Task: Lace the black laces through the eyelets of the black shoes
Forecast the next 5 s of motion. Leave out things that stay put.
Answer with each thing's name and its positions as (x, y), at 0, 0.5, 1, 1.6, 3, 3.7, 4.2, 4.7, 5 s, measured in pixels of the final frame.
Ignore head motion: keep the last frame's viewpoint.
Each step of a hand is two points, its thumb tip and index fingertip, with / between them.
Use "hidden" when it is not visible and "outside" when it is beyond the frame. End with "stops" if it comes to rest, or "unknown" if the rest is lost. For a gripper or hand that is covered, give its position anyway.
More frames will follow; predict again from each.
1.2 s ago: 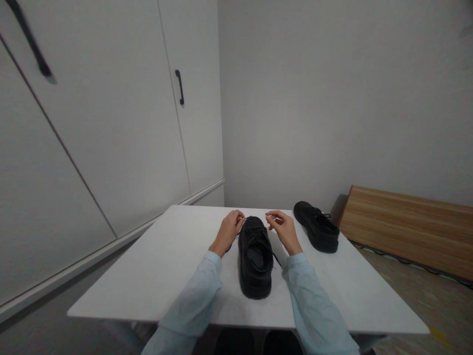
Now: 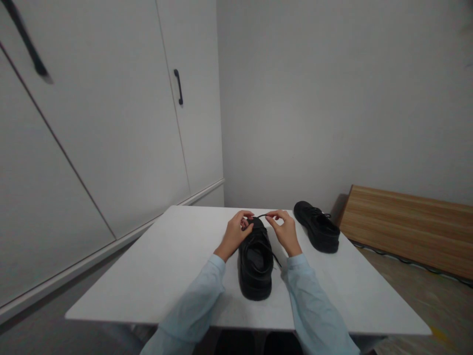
black shoelace: (256, 218) (258, 221) (261, 224) (261, 228) (262, 231) (254, 228) (250, 230) (245, 229) (241, 229)
left hand: (251, 225)/(253, 216) (253, 226)/(253, 224) (257, 232)/(258, 231) (259, 236)/(260, 233) (259, 236)/(258, 234) (250, 219)/(252, 223) (250, 215)/(248, 220) (243, 216)/(245, 217) (225, 205)/(228, 211)
right hand: (266, 216)/(265, 217) (268, 222)/(271, 222) (265, 227)/(268, 227) (265, 230)/(269, 233) (267, 229)/(267, 236) (258, 239)/(256, 225) (259, 242)/(255, 228) (259, 242)/(260, 227) (259, 243)/(255, 223)

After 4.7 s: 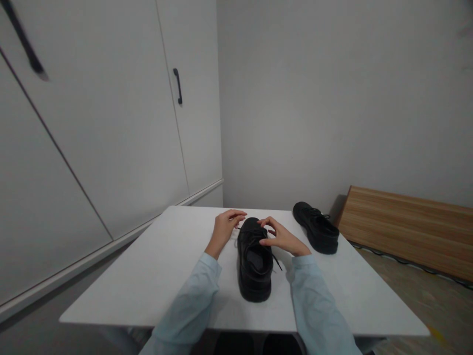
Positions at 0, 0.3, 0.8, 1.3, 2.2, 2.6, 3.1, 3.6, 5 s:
black shoelace: (246, 230) (241, 230) (235, 228) (231, 223) (248, 234) (251, 235) (251, 237) (252, 236) (258, 232)
left hand: (244, 216)/(246, 217) (226, 205)/(228, 211) (197, 199)/(203, 202) (183, 193)/(187, 197) (244, 224)/(249, 223) (248, 234)/(249, 235) (249, 238)/(249, 237) (250, 237)/(250, 238) (257, 249)/(259, 228)
right hand: (260, 242)/(260, 227) (260, 244)/(256, 223) (260, 245)/(255, 225) (260, 245)/(255, 226) (260, 245)/(255, 226) (260, 229)/(258, 233) (259, 228)/(255, 236) (258, 233)/(253, 238) (259, 227)/(259, 230)

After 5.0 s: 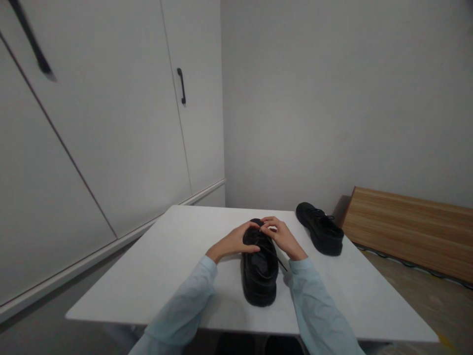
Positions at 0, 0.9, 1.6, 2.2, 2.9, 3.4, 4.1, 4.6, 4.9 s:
black shoelace: (259, 233) (270, 230) (267, 233) (266, 234) (265, 237) (265, 234) (255, 232) (254, 236) (252, 237)
left hand: (259, 250)/(260, 229) (255, 247)/(256, 228) (257, 247)/(258, 228) (263, 242)/(262, 235) (266, 244)/(266, 241) (263, 234)/(262, 236) (240, 213)/(241, 218) (249, 219)/(247, 224) (248, 219)/(245, 225)
right hand: (261, 228)/(260, 231) (306, 207)/(302, 214) (276, 221)/(279, 225) (267, 232)/(272, 235) (264, 237)/(267, 237) (264, 237)/(267, 229) (263, 246)/(259, 228) stops

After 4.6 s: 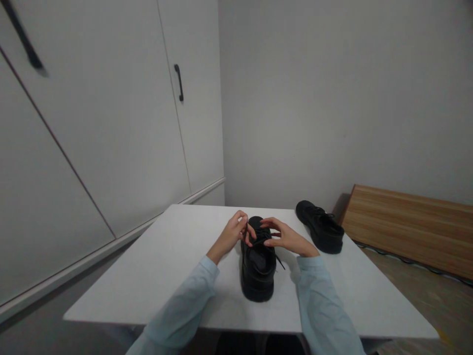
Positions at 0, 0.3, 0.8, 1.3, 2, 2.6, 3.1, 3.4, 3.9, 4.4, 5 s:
left hand: (249, 217)/(247, 222) (248, 217)/(245, 223) (251, 222)/(252, 229) (253, 225)/(250, 228) (251, 227)/(248, 230) (250, 228)/(246, 232) (258, 228)/(256, 228) (260, 231)/(258, 232) (257, 227)/(256, 231) (255, 228)/(255, 230) (251, 229)/(251, 229)
right hand: (264, 244)/(261, 224) (264, 244)/(261, 223) (267, 228)/(263, 224) (265, 226)/(266, 229) (267, 227)/(269, 229) (268, 228)/(271, 230) (264, 225)/(267, 228) (261, 228)/(265, 231) (264, 225)/(269, 230) (266, 230)/(269, 230) (268, 232)/(270, 236)

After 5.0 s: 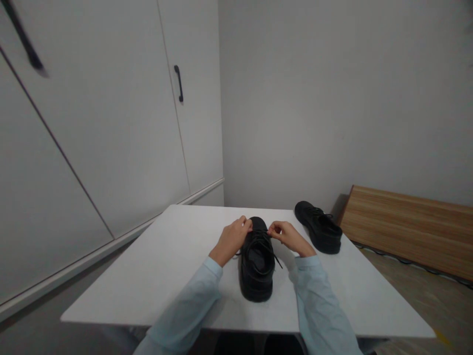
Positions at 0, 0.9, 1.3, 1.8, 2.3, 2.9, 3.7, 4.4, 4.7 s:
left hand: (250, 230)/(250, 229) (244, 234)/(244, 239) (246, 232)/(246, 236) (262, 236)/(258, 235) (256, 234)/(255, 236) (250, 235)/(247, 237) (244, 237)/(250, 237) (260, 236)/(256, 236) (257, 231)/(254, 235)
right hand: (267, 232)/(269, 236) (274, 240)/(275, 243) (272, 237)/(274, 238) (260, 231)/(265, 232) (262, 231)/(267, 234) (268, 234)/(272, 236) (269, 241)/(268, 239) (262, 233)/(270, 238) (261, 233)/(268, 235)

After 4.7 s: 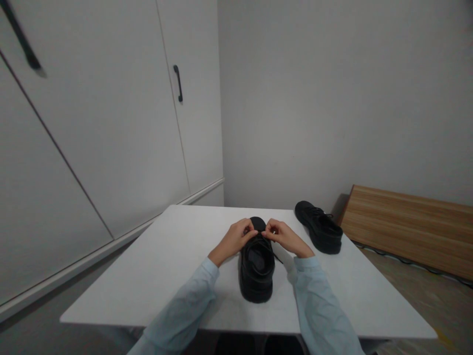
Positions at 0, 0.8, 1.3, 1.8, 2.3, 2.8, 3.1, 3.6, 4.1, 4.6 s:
left hand: (257, 231)/(253, 235) (248, 237)/(244, 241) (249, 236)/(245, 239) (255, 242)/(247, 239) (248, 250)/(246, 250) (258, 238)/(255, 239) (263, 235)/(259, 236) (265, 240)/(259, 231) (257, 235)/(256, 234) (258, 233)/(257, 231)
right hand: (261, 233)/(268, 236) (271, 238)/(274, 239) (270, 236)/(274, 238) (271, 247)/(279, 249) (275, 250)/(275, 250) (265, 233)/(266, 233) (264, 230)/(265, 231) (262, 227)/(263, 229) (261, 229)/(263, 229) (264, 231)/(267, 229)

